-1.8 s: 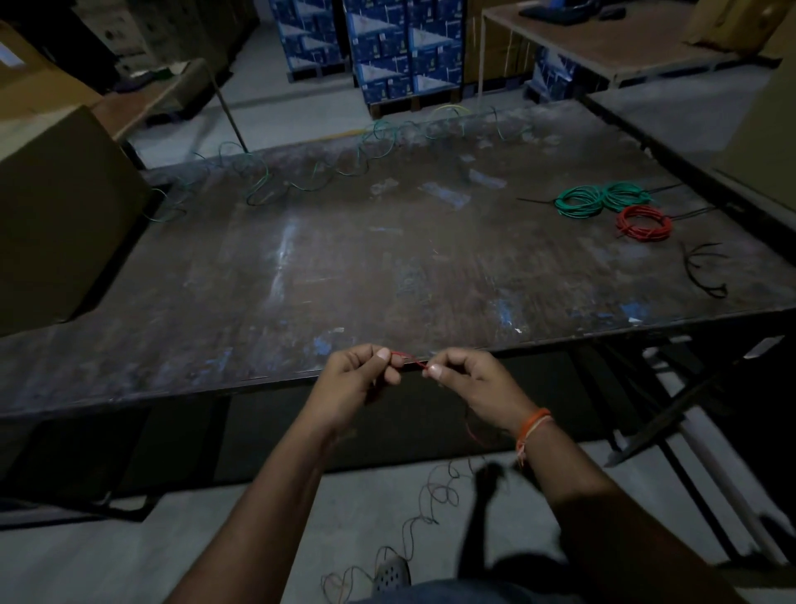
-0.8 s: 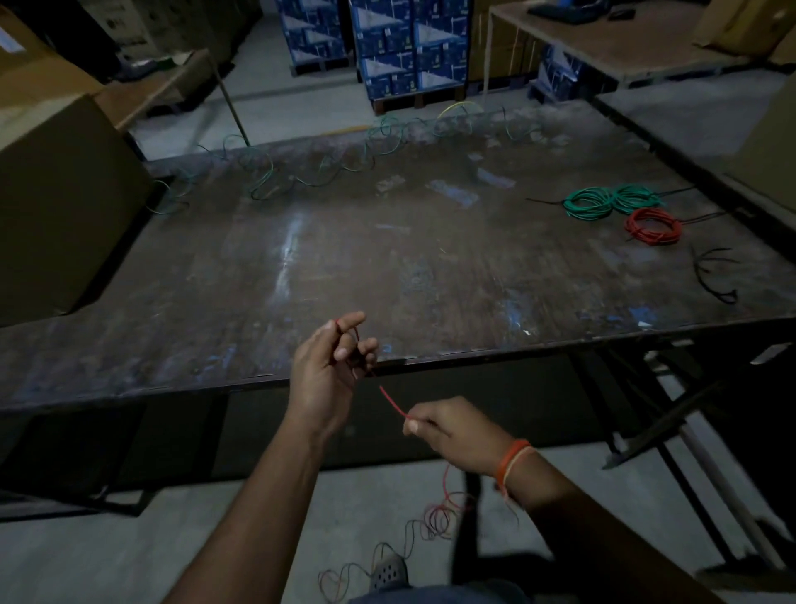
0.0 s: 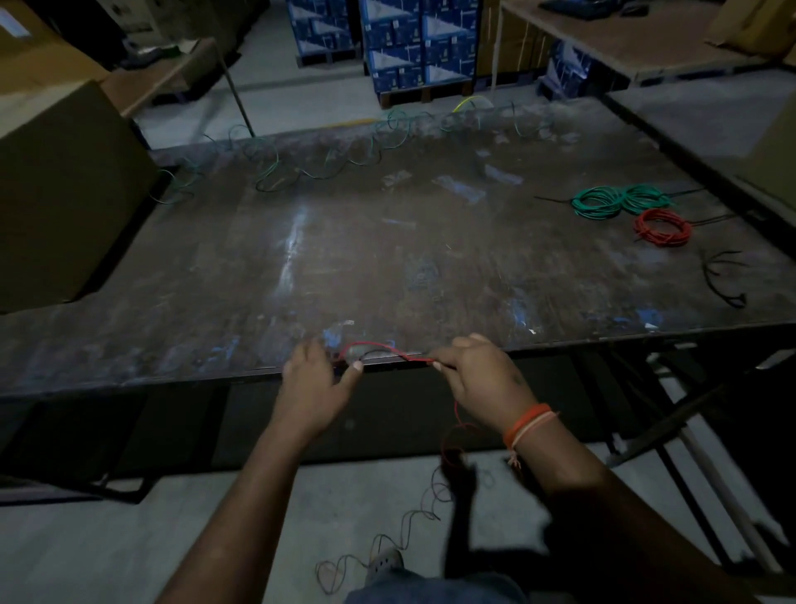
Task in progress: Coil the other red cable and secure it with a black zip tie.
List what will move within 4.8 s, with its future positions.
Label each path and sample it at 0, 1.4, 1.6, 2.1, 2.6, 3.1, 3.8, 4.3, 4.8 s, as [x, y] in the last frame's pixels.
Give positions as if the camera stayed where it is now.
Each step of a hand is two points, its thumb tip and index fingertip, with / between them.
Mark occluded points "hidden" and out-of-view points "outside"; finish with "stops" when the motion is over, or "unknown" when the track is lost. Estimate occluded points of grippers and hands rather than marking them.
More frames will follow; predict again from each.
long red cable: [417, 360] [430, 339] [447, 334] [423, 366] [427, 367] [399, 378] [428, 401] [415, 393] [417, 400]
left hand: [356, 364]/[328, 354] [431, 368]/[438, 369] [418, 345]/[425, 375] [413, 375]/[400, 384] [419, 388]/[416, 399] [266, 279]/[288, 274] [364, 327]/[387, 342] [373, 337]/[393, 355] [381, 350]/[387, 362]
right hand: [438, 360]/[431, 360] [456, 358]/[453, 369] [476, 353]/[469, 364] [431, 363]/[432, 374] [433, 329]/[438, 345] [424, 395]/[435, 413] [420, 314]/[418, 321] [408, 326]/[408, 331] [418, 328]/[414, 335]

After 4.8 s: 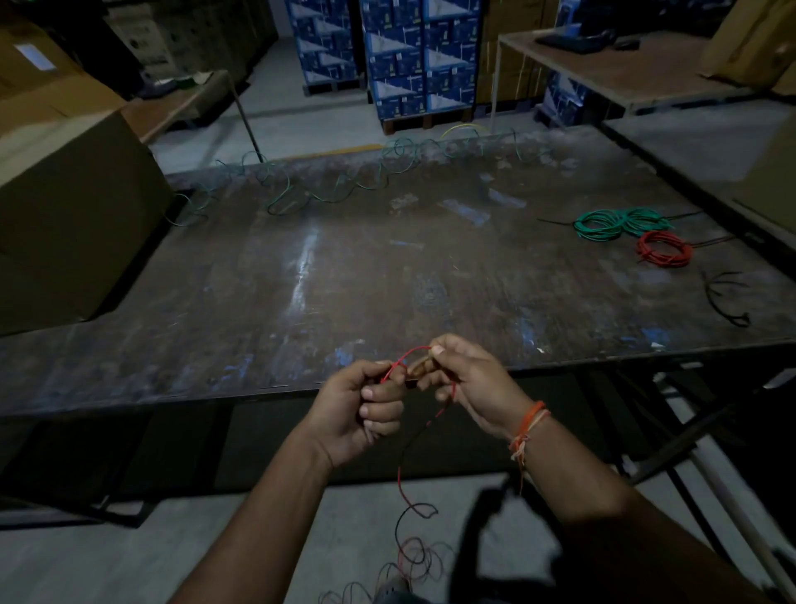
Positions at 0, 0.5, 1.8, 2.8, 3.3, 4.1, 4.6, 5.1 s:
long red cable: [433, 417] [434, 426] [439, 407] [432, 377] [429, 407] [401, 361] [404, 432] [455, 404]
left hand: [398, 368]/[403, 380] [381, 359]/[393, 382] [403, 357]/[402, 383] [389, 366]/[393, 382] [386, 369]/[393, 373] [325, 341]/[336, 338] [378, 332]/[386, 342] [425, 380]/[430, 404]
right hand: [431, 347]/[428, 353] [422, 361]/[420, 367] [436, 325]/[438, 340] [453, 318]/[452, 328] [430, 346]/[425, 373] [458, 394]/[461, 387] [428, 436]/[425, 437] [457, 370]/[453, 364]

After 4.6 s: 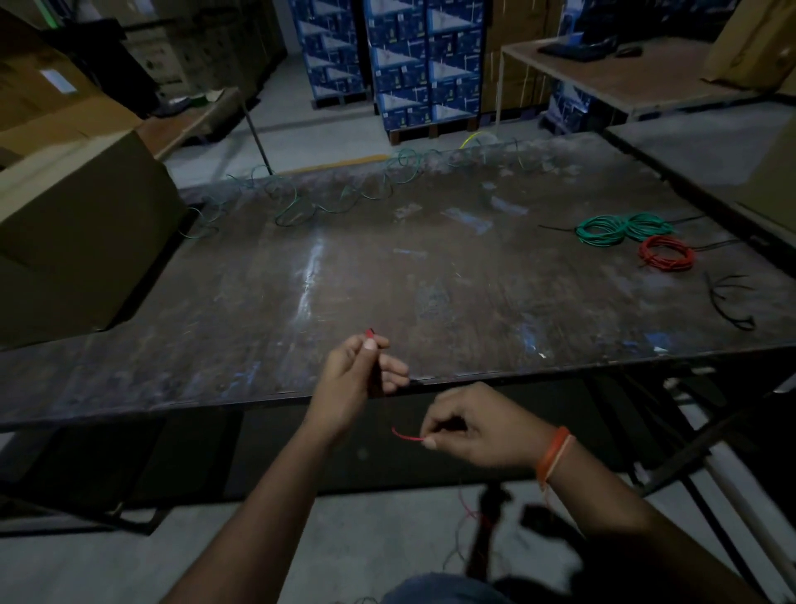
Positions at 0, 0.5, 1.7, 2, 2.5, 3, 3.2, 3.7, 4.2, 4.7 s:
long red cable: [404, 436] [453, 408] [433, 405] [444, 401] [390, 367] [374, 364] [386, 372] [353, 354] [371, 377] [394, 416]
left hand: [379, 338]/[387, 347] [424, 384]/[429, 408] [367, 389]/[375, 418] [381, 380]/[388, 411] [325, 341]/[325, 370] [329, 330]/[322, 349] [340, 334]/[334, 354] [307, 322]/[306, 326] [372, 349]/[378, 378] [369, 361]/[365, 384]
right hand: [428, 440]/[425, 440] [456, 374]/[452, 369] [449, 444]/[448, 457] [444, 430]/[450, 443] [415, 374]/[417, 391] [396, 384]/[397, 385] [406, 353]/[399, 370] [429, 407]/[428, 409] [391, 369]/[387, 360] [389, 360]/[392, 382]

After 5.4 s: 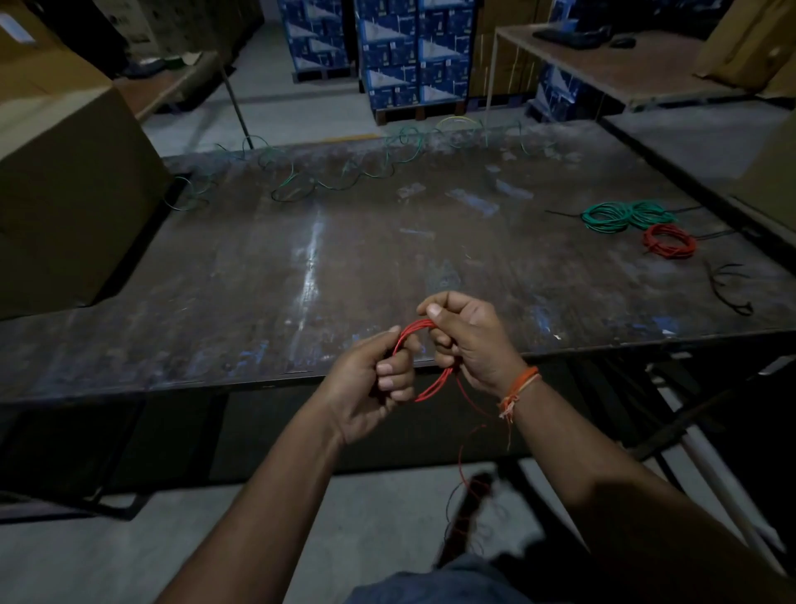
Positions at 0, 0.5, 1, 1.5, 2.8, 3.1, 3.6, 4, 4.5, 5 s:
long red cable: [429, 367] [392, 349] [392, 356] [417, 393] [385, 368] [399, 378] [359, 351] [334, 357] [395, 376] [406, 394]
left hand: [400, 329]/[416, 347] [374, 338]/[385, 352] [371, 341]/[377, 345] [392, 355]/[399, 368] [367, 342]/[378, 362] [365, 348]/[368, 367] [309, 330]/[303, 341] [307, 327]/[321, 340] [358, 341]/[375, 363] [369, 334]/[373, 356]
right hand: [428, 309]/[422, 315] [451, 327]/[446, 326] [452, 367]/[433, 362] [410, 345]/[399, 336] [380, 333]/[374, 329] [394, 337]/[383, 337] [433, 401]/[430, 393] [405, 386]/[404, 388] [386, 334]/[378, 328] [386, 333]/[388, 346]

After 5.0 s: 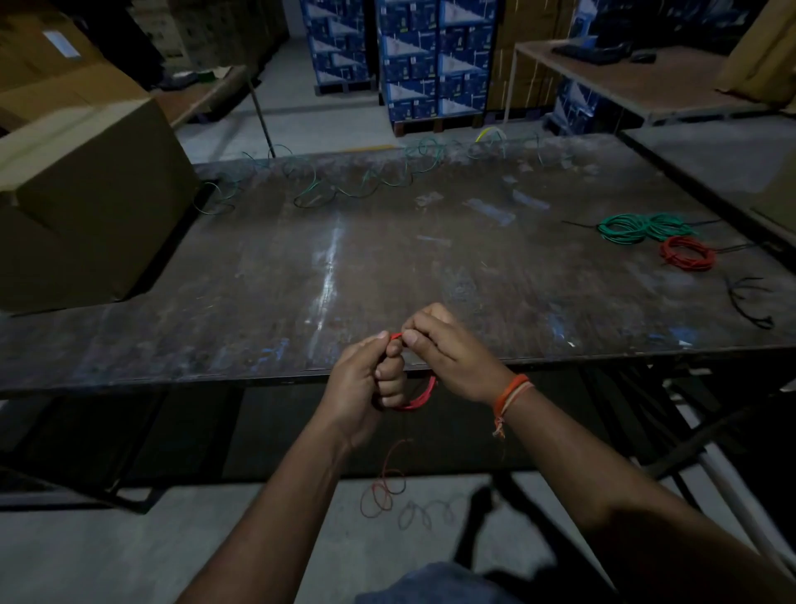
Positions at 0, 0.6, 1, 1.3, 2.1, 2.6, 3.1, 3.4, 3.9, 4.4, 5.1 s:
long red cable: [423, 391] [372, 341] [387, 366] [414, 371] [374, 355] [415, 391] [428, 391] [374, 355] [399, 377] [417, 386] [406, 380]
left hand: [389, 332]/[392, 352] [323, 321]/[315, 331] [373, 334]/[388, 358] [383, 339]/[390, 364] [371, 337]/[383, 341] [394, 358]/[401, 371] [412, 359]/[417, 384] [333, 327]/[324, 340] [398, 347]/[409, 377] [393, 348]/[404, 371] [369, 345]/[384, 364]
right hand: [405, 332]/[406, 345] [446, 379]/[447, 382] [408, 359]/[401, 357] [419, 324]/[417, 323] [400, 384]/[406, 392] [403, 358]/[406, 351] [424, 385]/[414, 385] [455, 384]/[454, 380] [401, 378]/[405, 383] [417, 387]/[414, 369] [415, 349]/[405, 358]

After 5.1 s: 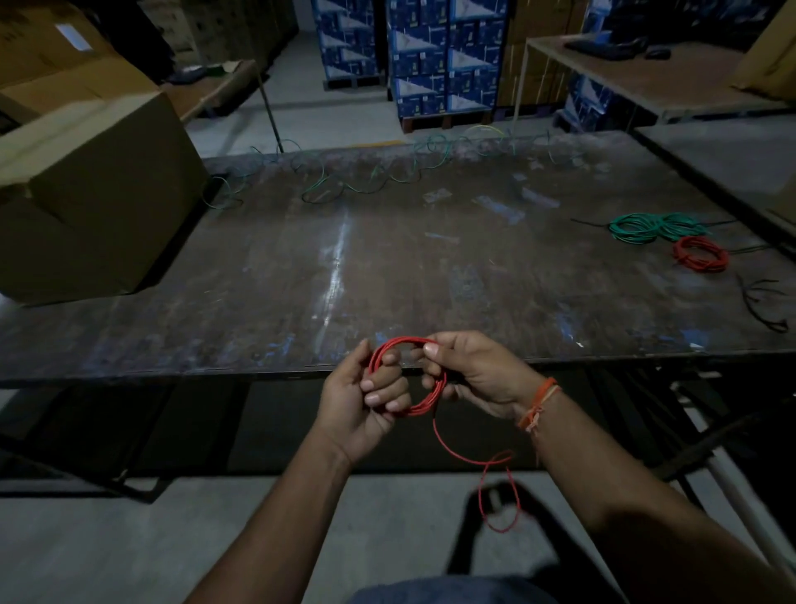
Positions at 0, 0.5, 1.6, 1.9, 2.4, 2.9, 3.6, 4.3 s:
long red cable: [413, 377] [407, 370] [395, 349] [378, 345] [371, 355] [369, 360] [526, 261] [589, 246]
left hand: [376, 341]/[390, 361] [377, 337]/[388, 355] [353, 316]/[361, 332] [341, 305]/[340, 327] [366, 327]/[382, 352] [360, 331]/[353, 354] [512, 233]/[523, 252] [574, 215]/[578, 239]
right hand: [422, 346]/[411, 356] [418, 341]/[409, 356] [443, 381]/[454, 393] [453, 380]/[468, 393] [375, 364]/[386, 368] [396, 330]/[415, 331] [546, 330]/[564, 341] [603, 239]/[606, 223]

